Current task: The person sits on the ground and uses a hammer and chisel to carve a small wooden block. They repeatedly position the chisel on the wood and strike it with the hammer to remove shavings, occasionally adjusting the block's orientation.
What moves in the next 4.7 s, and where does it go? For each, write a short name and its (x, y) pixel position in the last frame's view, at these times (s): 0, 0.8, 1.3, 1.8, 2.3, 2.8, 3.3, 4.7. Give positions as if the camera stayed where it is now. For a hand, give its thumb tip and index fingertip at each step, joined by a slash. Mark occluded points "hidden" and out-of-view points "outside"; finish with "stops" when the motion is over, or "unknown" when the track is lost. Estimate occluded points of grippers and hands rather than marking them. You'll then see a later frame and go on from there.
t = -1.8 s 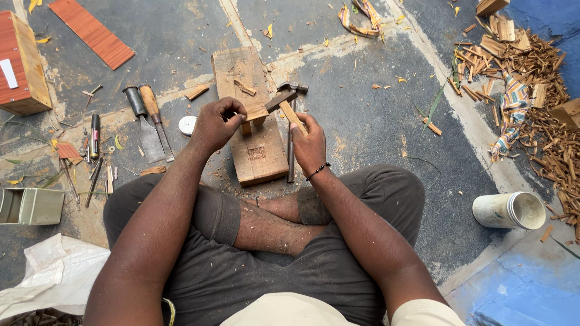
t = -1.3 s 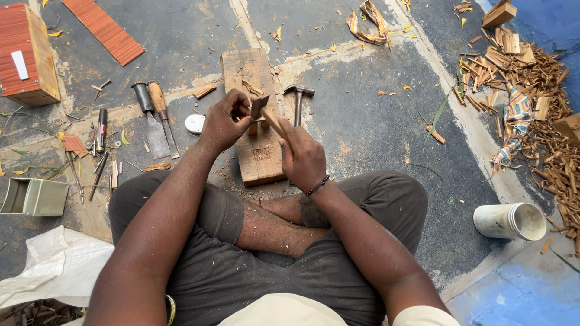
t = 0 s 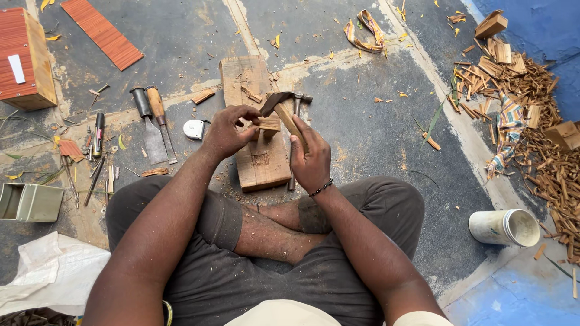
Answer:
small wooden-handled hammer: (285, 114) (288, 106) (273, 118) (272, 108) (276, 109) (276, 115) (288, 98) (291, 109)
left hand: (254, 127)/(258, 115) (259, 134)/(258, 109) (262, 132)/(253, 115) (264, 132)/(254, 117) (265, 132)/(254, 121) stops

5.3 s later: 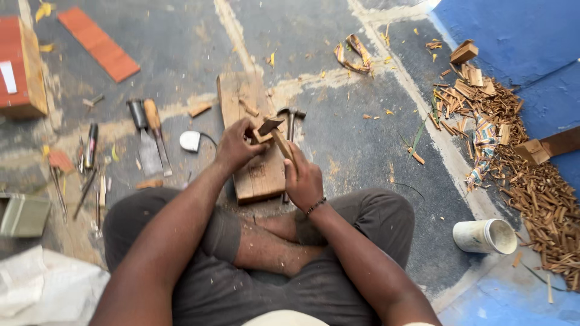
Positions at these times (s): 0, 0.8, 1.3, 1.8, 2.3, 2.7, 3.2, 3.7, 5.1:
small wooden block assembly: (262, 135) (265, 131) (256, 134) (249, 142) (256, 151) (240, 180) (248, 181) (256, 176) (268, 175)
small wooden-handled hammer: (278, 138) (293, 126) (335, 136) (311, 160) (312, 162) stops
left hand: (267, 145)/(254, 131) (266, 146)/(253, 132) (251, 127)/(242, 127) (238, 130)/(240, 136) (240, 132)/(246, 134) (222, 170)/(228, 153) (246, 173)/(252, 166) (250, 185)/(244, 159) (253, 192)/(248, 171)
right hand: (288, 156)/(291, 137) (297, 154)/(298, 138) (336, 145)/(335, 144) (316, 174)/(320, 163) (291, 139)/(286, 137) (262, 149)/(254, 154) (258, 154)/(263, 156) (262, 168)/(265, 156) (279, 182)/(273, 166)

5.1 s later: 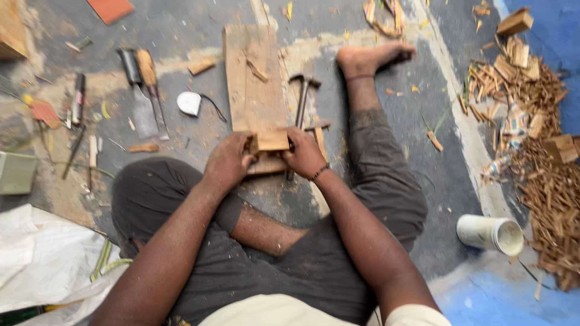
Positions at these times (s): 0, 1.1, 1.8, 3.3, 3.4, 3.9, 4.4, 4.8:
right hand: (281, 150)/(277, 132) (283, 151)/(281, 132) (280, 150)/(277, 133) (283, 149)/(283, 130) (280, 151)/(283, 129) (281, 154)/(282, 119) (277, 148)/(282, 134) (271, 159)/(288, 142)

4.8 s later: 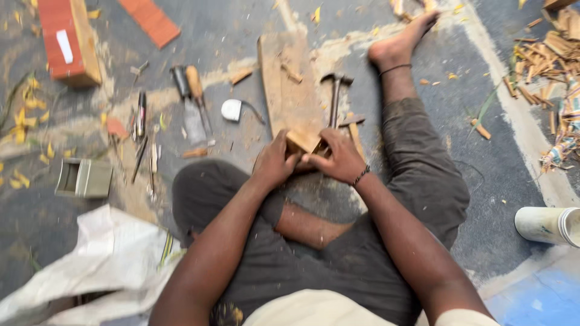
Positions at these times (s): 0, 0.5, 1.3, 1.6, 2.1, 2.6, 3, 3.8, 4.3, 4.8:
small wooden block assembly: (303, 140) (300, 155) (294, 146) (293, 145) (291, 139) (294, 127) (297, 125) (296, 123) (295, 121) (281, 112)
metal-handled claw hammer: (334, 104) (334, 104) (334, 120) (335, 115) (363, 91) (361, 84) (347, 120) (357, 113) (343, 114) (336, 119)
left hand: (298, 159)/(288, 134) (294, 169)/(295, 133) (292, 163)/(283, 131) (294, 161)/(281, 130) (294, 155)/(279, 123) (297, 139)/(282, 109) (299, 140)/(287, 109) (292, 140)/(285, 110) (292, 140)/(283, 110) (286, 116)/(265, 100)
right hand: (306, 159)/(322, 142) (315, 167)/(313, 157) (330, 153)/(336, 137) (330, 145)/(338, 138) (359, 131)/(362, 125) (349, 138)/(351, 149) (349, 147)/(356, 146) (343, 140)/(348, 140) (336, 143)/(343, 141) (341, 145)/(344, 145)

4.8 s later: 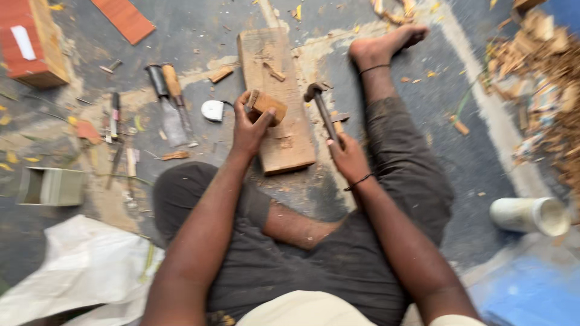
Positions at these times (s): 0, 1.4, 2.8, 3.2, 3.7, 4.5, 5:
small wooden block assembly: (266, 107) (276, 108) (286, 112) (285, 113) (281, 115) (270, 113) (270, 113)
metal-handled claw hammer: (324, 114) (337, 130) (333, 128) (322, 135) (319, 147) (316, 136) (310, 138)
left hand: (272, 112)/(249, 94) (279, 112)/(254, 101) (288, 126)/(273, 96) (278, 120)/(268, 88) (269, 127)/(269, 102) (243, 98)/(217, 70) (111, 112)/(109, 105)
right hand: (329, 141)/(331, 141) (330, 144)/(341, 131) (337, 165)/(338, 148) (324, 175)/(326, 152) (317, 189)/(322, 169) (311, 161)/(310, 162) (309, 165)/(307, 167)

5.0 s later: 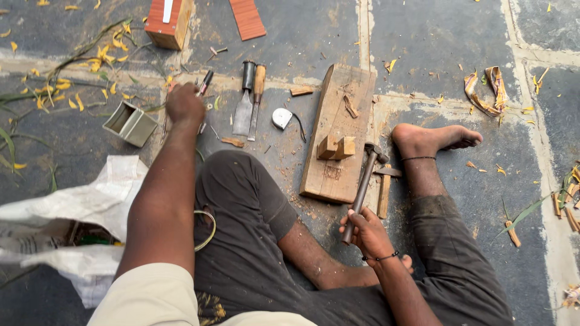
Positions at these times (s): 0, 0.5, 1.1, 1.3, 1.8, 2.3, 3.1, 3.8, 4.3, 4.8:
small wooden block assembly: (336, 148) (336, 148) (336, 148) (336, 148) (350, 157) stops
metal-handled claw hammer: (362, 187) (365, 194) (385, 186) (432, 166) (447, 161) (400, 172) (384, 176) stops
left hand: (198, 96)/(199, 90) (206, 99)/(203, 99) (336, 124)/(341, 122) (354, 143)/(358, 143) (348, 149)/(353, 147) (349, 149)/(353, 148) (351, 150)/(352, 132) (351, 152)/(351, 139) stops
right hand: (352, 212)/(348, 213) (347, 214)/(349, 213) (374, 212)/(369, 212) (391, 214)/(394, 207) (404, 211)/(401, 218) (396, 217)/(400, 212) (397, 221)/(406, 208) stops

